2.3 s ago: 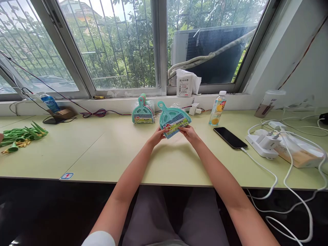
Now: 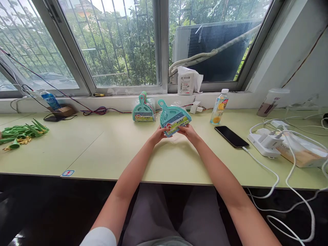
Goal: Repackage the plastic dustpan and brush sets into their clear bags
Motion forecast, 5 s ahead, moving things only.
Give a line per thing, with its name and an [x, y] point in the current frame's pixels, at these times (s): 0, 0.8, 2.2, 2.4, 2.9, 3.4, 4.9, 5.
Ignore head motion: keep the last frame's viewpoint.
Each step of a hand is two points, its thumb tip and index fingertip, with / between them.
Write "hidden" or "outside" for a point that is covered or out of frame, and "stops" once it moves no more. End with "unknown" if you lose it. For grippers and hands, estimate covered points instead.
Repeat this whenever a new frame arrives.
teal hand brush with blue bristles: [174, 119] [170, 119] [174, 121] [174, 122] [174, 122] [177, 121] [171, 122] [169, 123]
colorful paper label card: [177, 124] [172, 124] [176, 127] [176, 128] [176, 128] [179, 128] [171, 128] [168, 129]
clear plastic bag: [174, 118] [170, 119] [173, 121] [173, 122] [174, 121] [177, 120] [171, 121] [169, 122]
left hand: [170, 129]/[169, 124] [165, 128]/[166, 124] [171, 131]/[172, 127] [173, 131]/[172, 128] [174, 136]/[172, 128] [172, 129]/[168, 120] [159, 125]/[159, 127] [158, 125]/[158, 126]
right hand: [177, 126]/[179, 123] [193, 123]/[191, 122] [185, 121]/[185, 121] [185, 120]/[185, 121] [185, 122]/[186, 120] [186, 126]/[188, 125] [181, 130]/[182, 128] [180, 130]/[180, 128]

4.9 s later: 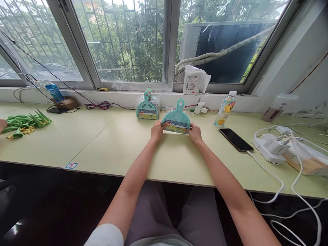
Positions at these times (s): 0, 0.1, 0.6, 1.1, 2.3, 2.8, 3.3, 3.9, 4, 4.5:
teal plastic dustpan: [177, 120] [175, 120] [147, 111] stops
teal hand brush with blue bristles: [177, 122] [174, 122] [147, 113] [145, 111] stops
colorful paper label card: [176, 128] [173, 128] [147, 119] [144, 116] [147, 116] stops
clear plastic bag: [176, 120] [174, 121] [148, 111] stops
left hand: [163, 124]/[163, 126] [162, 124]/[162, 125] [135, 128]/[132, 125] [137, 129]/[136, 124] [156, 122]/[155, 122] [164, 124]/[162, 124] stops
right hand: [185, 130]/[186, 128] [184, 130]/[184, 128] [158, 121]/[159, 118] [154, 117]/[157, 116] [194, 128]/[193, 127] [191, 130]/[188, 130] stops

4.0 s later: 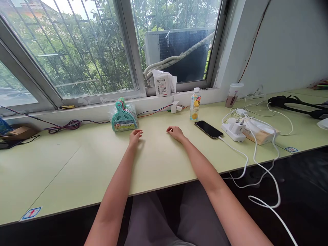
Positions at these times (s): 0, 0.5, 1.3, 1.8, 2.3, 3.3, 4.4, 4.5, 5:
teal plastic dustpan: [123, 119] [123, 119] [123, 119] [123, 119] [123, 123] [146, 125] [153, 130] [155, 129] [159, 125]
teal hand brush with blue bristles: [123, 121] [123, 121] [123, 121] [123, 121] [122, 125] [147, 126] [155, 130] [157, 130] [160, 127]
colorful paper label card: [124, 126] [124, 126] [124, 126] [124, 126] [124, 131] [151, 128] [160, 132] [162, 131] [163, 128]
clear plastic bag: [124, 119] [124, 119] [124, 119] [124, 119] [123, 123] [146, 125] [143, 127] [126, 125] [94, 146]
left hand: [142, 131]/[142, 131] [141, 131]/[141, 131] [138, 132]/[139, 131] [127, 136]/[128, 134] [124, 137]/[124, 134] [142, 129]/[143, 129] [129, 127]/[135, 129] [121, 128]/[128, 130] [135, 128]/[143, 130]
right hand: [170, 132]/[167, 132] [169, 132]/[167, 133] [168, 133]/[166, 134] [135, 130]/[139, 125] [137, 127]/[137, 126] [159, 130]/[159, 135] [162, 130]/[163, 126] [165, 128]/[166, 125] [167, 127]/[169, 124]

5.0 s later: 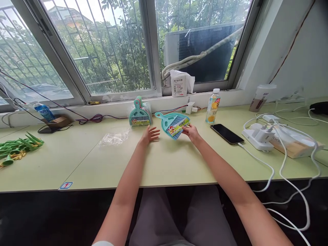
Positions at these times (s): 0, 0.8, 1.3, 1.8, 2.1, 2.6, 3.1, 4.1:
teal plastic dustpan: [173, 124] [170, 134] [175, 137] [167, 134] [164, 138] [164, 138] [182, 139] [183, 139]
teal hand brush with blue bristles: [174, 126] [170, 135] [175, 137] [188, 125] [193, 136] [195, 139] [183, 138] [183, 139]
colorful paper label card: [178, 127] [222, 131] stops
left hand: [150, 125]/[157, 128] [162, 126]/[166, 129] [170, 126]/[173, 131] [159, 126]/[161, 128] [153, 132]/[154, 134] [153, 132]/[152, 134] [171, 136]/[171, 134] [167, 137]/[171, 139]
right hand: [181, 127]/[183, 124] [197, 120]/[191, 126] [173, 130]/[176, 130] [184, 119]/[183, 123] [190, 130]/[192, 130] [188, 135]/[192, 133] [178, 135]/[179, 135] [176, 137]/[177, 137]

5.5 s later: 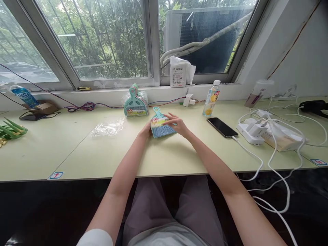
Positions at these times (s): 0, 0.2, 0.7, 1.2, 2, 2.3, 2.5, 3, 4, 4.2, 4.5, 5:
teal plastic dustpan: [162, 125] [163, 125] [162, 121] [166, 118] [174, 115] [175, 116] [172, 123] [172, 124] [170, 113] stops
teal hand brush with blue bristles: [162, 126] [163, 126] [162, 123] [167, 120] [175, 117] [176, 117] [173, 124] [173, 124] [170, 115] stops
colorful paper label card: [160, 122] [162, 127] [164, 126] [168, 123] [176, 119] [177, 119] [175, 125] [175, 124] [172, 119] stops
clear plastic bag: [108, 128] [108, 128] [108, 128] [108, 128] [144, 110] [149, 118] [148, 120] [145, 116] [165, 108] [165, 109] stops
left hand: [158, 117]/[161, 120] [161, 121]/[162, 121] [160, 124]/[159, 120] [159, 118]/[160, 116] [147, 121]/[155, 122] [150, 125]/[154, 125] [150, 127]/[152, 124] [146, 118]/[149, 117] [162, 117]/[166, 116] [167, 121]/[167, 117] [161, 116]/[167, 116] [166, 121]/[166, 117]
right hand: [168, 123]/[162, 124] [169, 129]/[163, 130] [170, 125]/[166, 124] [170, 121]/[172, 120] [178, 119]/[180, 117] [180, 119]/[181, 117] [177, 122]/[177, 119] [177, 123]/[177, 120] [174, 117]/[176, 116] stops

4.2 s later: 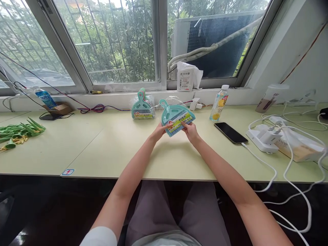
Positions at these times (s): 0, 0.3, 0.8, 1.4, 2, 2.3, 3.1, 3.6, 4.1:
teal plastic dustpan: [176, 117] [177, 117] [176, 117] [177, 118] [174, 117] [175, 115] [176, 116] [169, 122] [170, 125]
teal hand brush with blue bristles: [177, 119] [177, 119] [177, 119] [177, 121] [175, 120] [176, 117] [177, 118] [169, 123] [170, 126]
colorful paper label card: [179, 123] [179, 123] [179, 123] [179, 126] [177, 124] [177, 120] [177, 120] [170, 124] [169, 127]
clear plastic bag: [173, 112] [173, 112] [175, 112] [176, 114] [175, 115] [175, 114] [176, 115] [167, 121] [170, 125]
left hand: [173, 124]/[173, 120] [168, 119]/[174, 120] [173, 124]/[172, 120] [173, 128]/[172, 120] [170, 126]/[170, 120] [171, 125]/[175, 123] [171, 123]/[171, 121] [162, 124]/[164, 122] [162, 124]/[165, 124]
right hand: [180, 121]/[183, 120] [180, 121]/[182, 119] [181, 121]/[184, 119] [188, 119]/[187, 121] [184, 117]/[183, 118] [180, 121]/[183, 118] [181, 120]/[183, 118] [181, 128]/[179, 118] [180, 125]/[179, 127]

